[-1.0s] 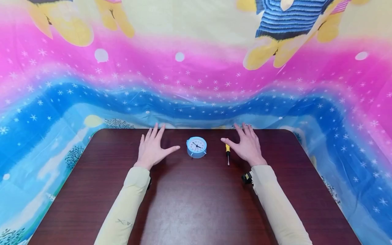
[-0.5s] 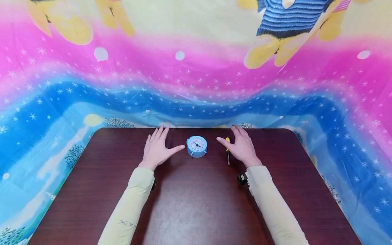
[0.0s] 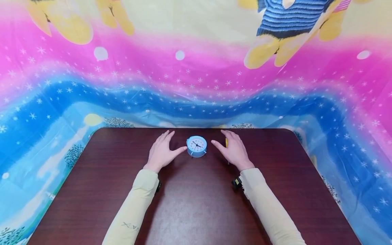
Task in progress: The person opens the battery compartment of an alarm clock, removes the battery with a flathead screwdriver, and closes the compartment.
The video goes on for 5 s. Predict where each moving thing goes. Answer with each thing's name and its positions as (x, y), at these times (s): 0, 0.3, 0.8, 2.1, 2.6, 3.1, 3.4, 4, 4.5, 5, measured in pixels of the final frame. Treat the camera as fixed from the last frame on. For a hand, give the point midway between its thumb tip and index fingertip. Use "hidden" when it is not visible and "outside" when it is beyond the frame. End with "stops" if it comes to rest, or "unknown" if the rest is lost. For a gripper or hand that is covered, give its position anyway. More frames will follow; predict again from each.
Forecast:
light blue alarm clock: (197, 146) (197, 146) (197, 146) (197, 146) (197, 146) (197, 145) (197, 144) (197, 140) stops
left hand: (181, 139) (183, 141) (187, 143) (191, 148) (192, 148) (192, 147) (191, 143) (190, 140) stops
right hand: (219, 136) (216, 138) (210, 140) (207, 146) (207, 146) (206, 146) (206, 147) (205, 143) (207, 139) (207, 139)

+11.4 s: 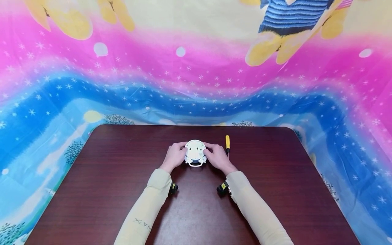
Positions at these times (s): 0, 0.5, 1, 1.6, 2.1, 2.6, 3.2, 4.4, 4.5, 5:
left hand: (190, 145) (190, 145) (190, 145) (193, 143) (197, 152) unknown
right hand: (205, 145) (205, 146) (204, 146) (204, 146) (204, 145) (204, 146) (202, 145) (195, 145) stops

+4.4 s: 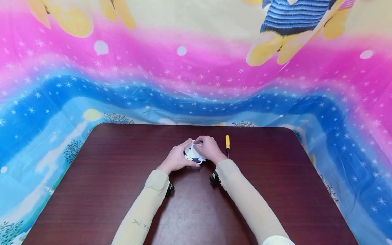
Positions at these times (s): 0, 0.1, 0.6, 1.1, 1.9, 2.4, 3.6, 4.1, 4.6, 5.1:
small white battery cover: (194, 144) (194, 144) (194, 144) (194, 144) (195, 145) (196, 144) (206, 140) (213, 137) (219, 137) (228, 137)
right hand: (195, 144) (195, 145) (196, 145) (196, 145) (196, 145) (195, 144) (208, 139) (214, 136) (221, 135) (230, 135)

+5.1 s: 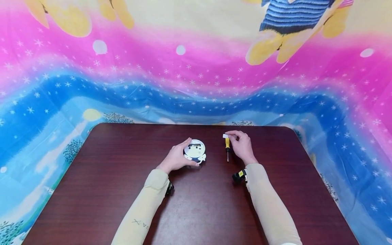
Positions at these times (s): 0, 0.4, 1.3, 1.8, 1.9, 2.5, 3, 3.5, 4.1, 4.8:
small white battery cover: (228, 137) (234, 138) (243, 145) (243, 146) (243, 146) (243, 146) (243, 146) (248, 147) stops
right hand: (229, 135) (237, 136) (245, 142) (245, 144) (246, 145) (246, 145) (246, 145) (244, 141) (237, 137) (230, 141)

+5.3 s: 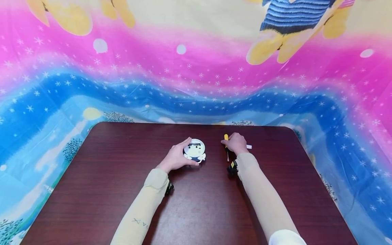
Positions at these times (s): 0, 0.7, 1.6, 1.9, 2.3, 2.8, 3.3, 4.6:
yellow-handled flathead screwdriver: (227, 146) (228, 144) (226, 141) (224, 140) (223, 137) (222, 136) (221, 134) (213, 133)
right hand: (227, 143) (230, 137) (227, 136) (227, 134) (225, 132) (224, 130) (223, 129) (213, 127)

